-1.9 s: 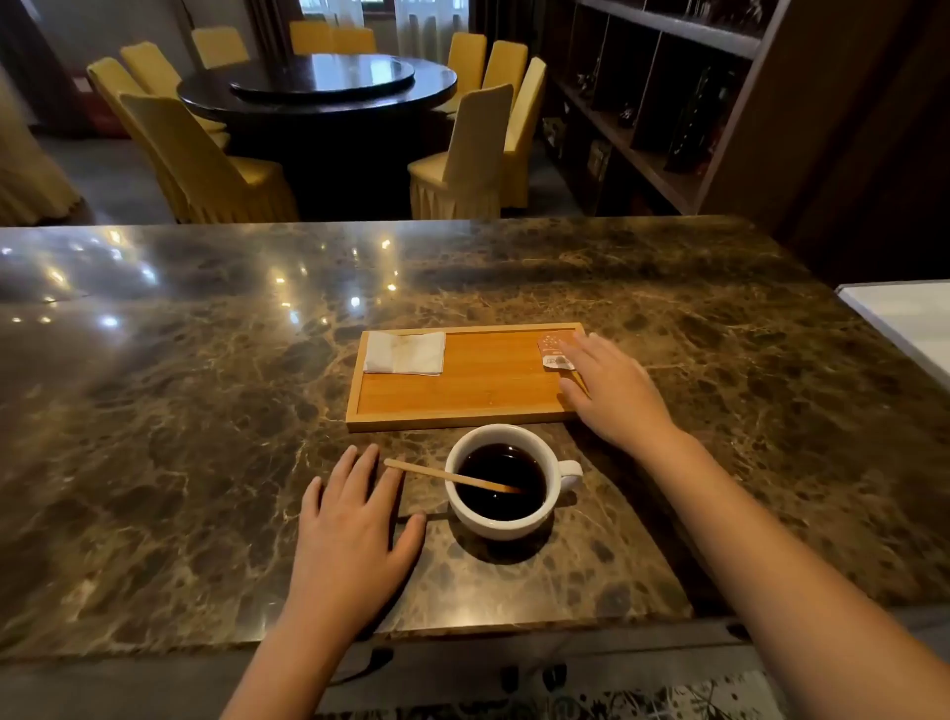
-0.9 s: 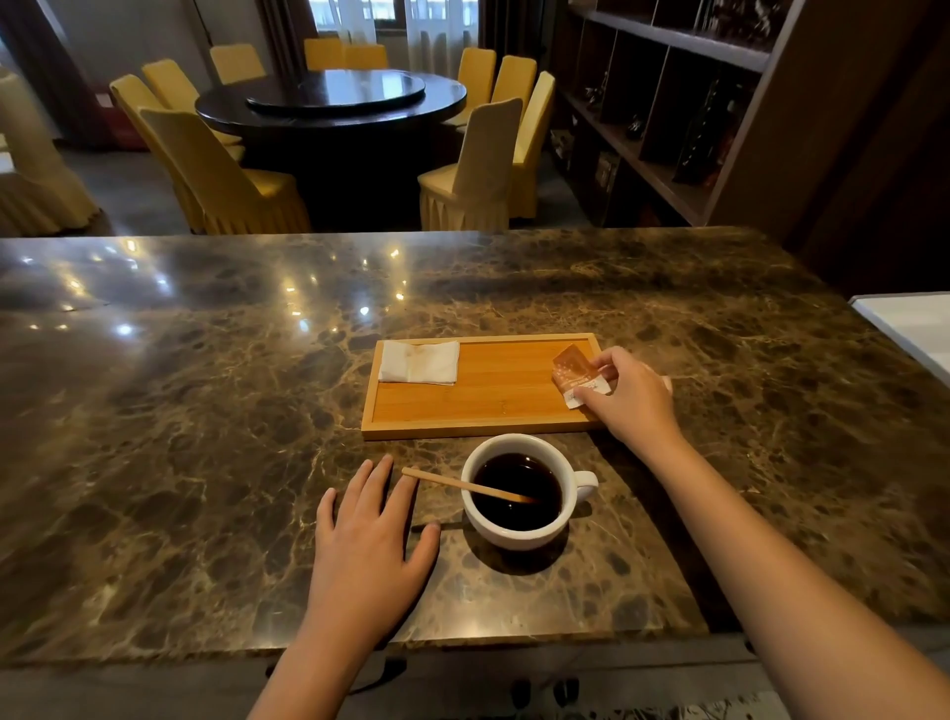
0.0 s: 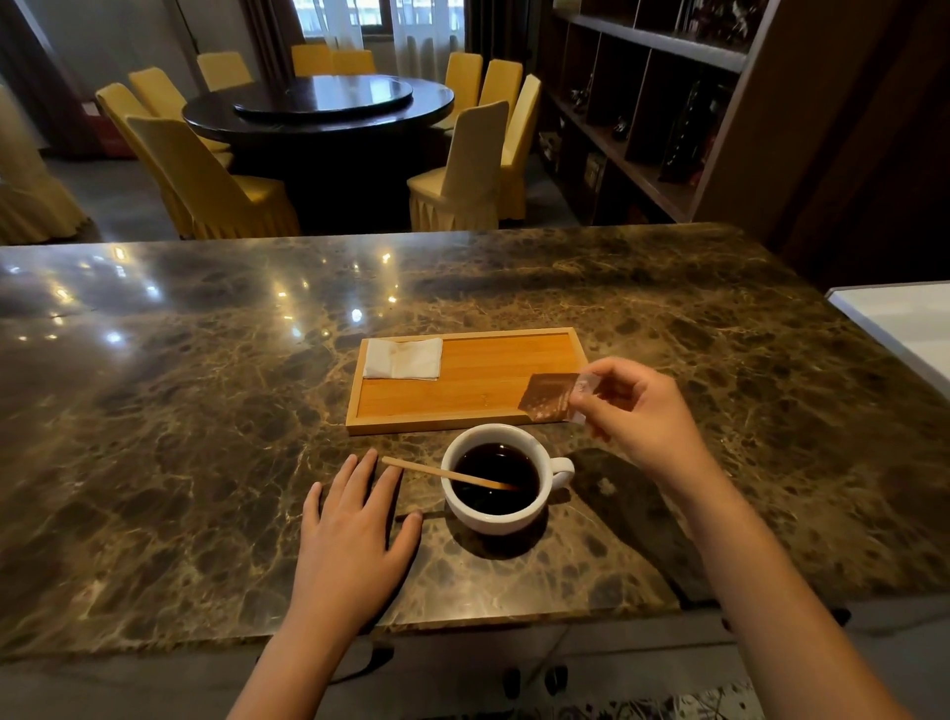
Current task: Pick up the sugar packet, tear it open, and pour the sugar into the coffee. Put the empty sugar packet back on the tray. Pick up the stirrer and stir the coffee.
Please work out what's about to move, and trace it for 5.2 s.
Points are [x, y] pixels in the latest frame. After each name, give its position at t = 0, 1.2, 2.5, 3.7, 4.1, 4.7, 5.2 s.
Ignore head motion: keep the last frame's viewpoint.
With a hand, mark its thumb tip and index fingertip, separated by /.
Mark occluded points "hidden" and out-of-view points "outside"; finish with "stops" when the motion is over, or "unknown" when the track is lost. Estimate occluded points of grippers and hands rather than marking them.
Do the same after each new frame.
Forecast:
brown and white sugar packet: [555, 396] [520, 412] [544, 348] stops
wooden stirrer stick: [450, 474] [450, 474] [450, 474] [450, 474] [450, 474] [505, 430] [555, 446]
right hand: [570, 396]/[567, 388] [548, 388]/[532, 384] [580, 365]/[587, 361] [541, 359]/[531, 340] [402, 465]/[390, 435] [498, 401]/[484, 394] [571, 429]/[560, 423]

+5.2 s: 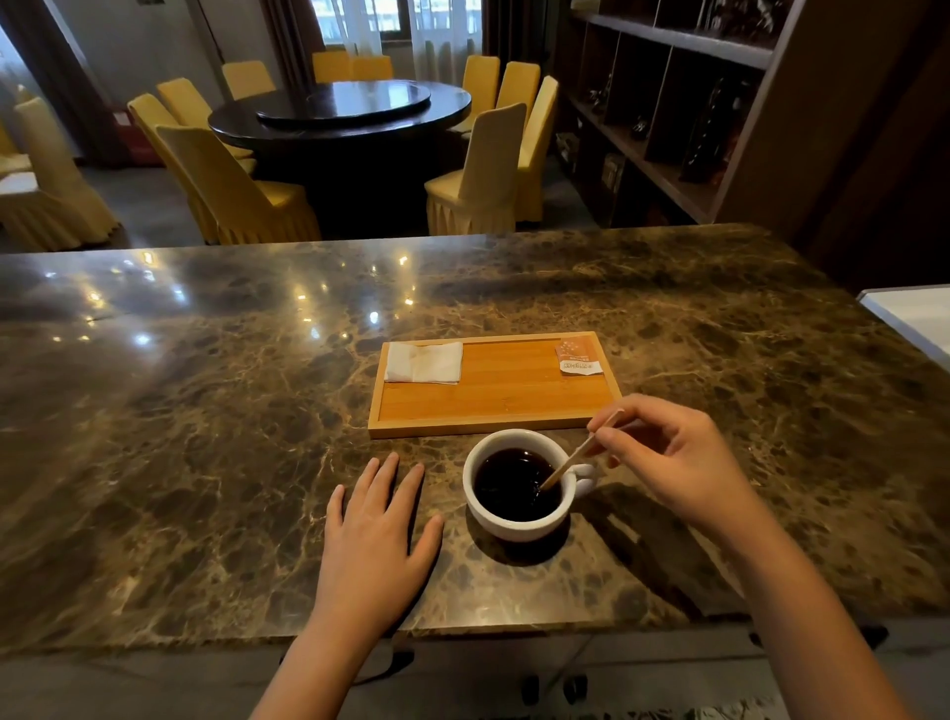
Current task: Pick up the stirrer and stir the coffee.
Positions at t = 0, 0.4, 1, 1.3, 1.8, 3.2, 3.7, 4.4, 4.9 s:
wooden stirrer stick: [577, 453] [557, 454] [551, 468] [565, 453] [552, 477] [576, 465] [592, 452] [506, 339] [454, 374]
right hand: [595, 436]/[583, 430] [575, 450]/[561, 445] [572, 452]/[554, 453] [580, 442]/[564, 448] [573, 457]/[554, 461] [586, 455]/[572, 460] [623, 431]/[604, 430] [519, 322]/[504, 305] [431, 385]/[403, 366]

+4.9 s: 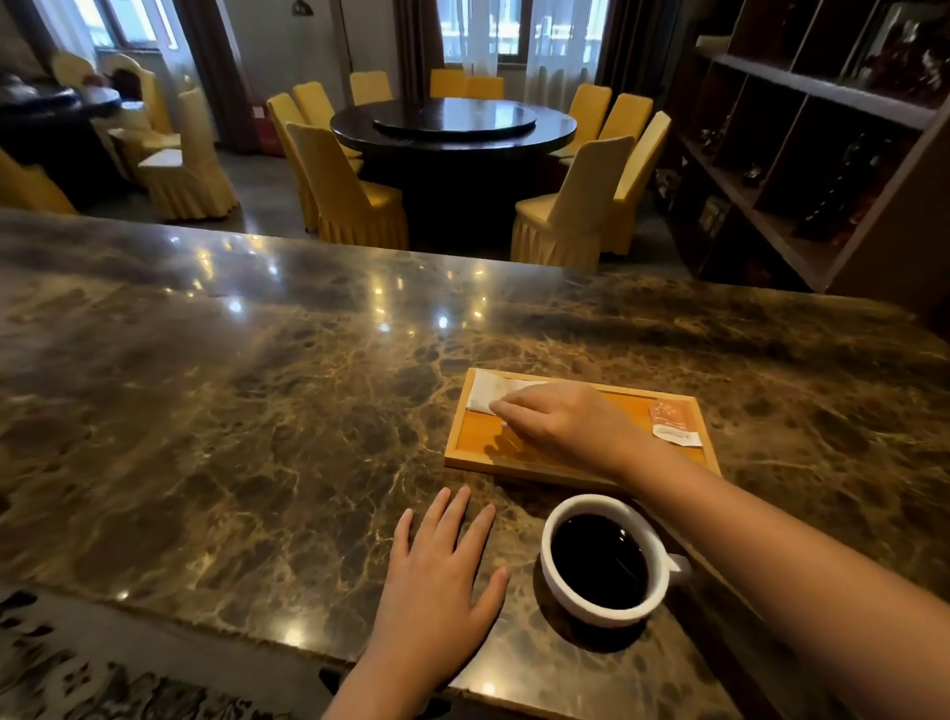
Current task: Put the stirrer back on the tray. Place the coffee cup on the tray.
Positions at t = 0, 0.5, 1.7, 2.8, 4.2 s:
wooden stirrer stick: [549, 426] [505, 435] stops
white coffee cup: [603, 561] [603, 561] [601, 560] [616, 419] [607, 409]
right hand: [517, 426]/[493, 402] [504, 463]/[499, 444] [665, 560]/[657, 589] [675, 418]/[656, 438] [663, 401]/[652, 404]

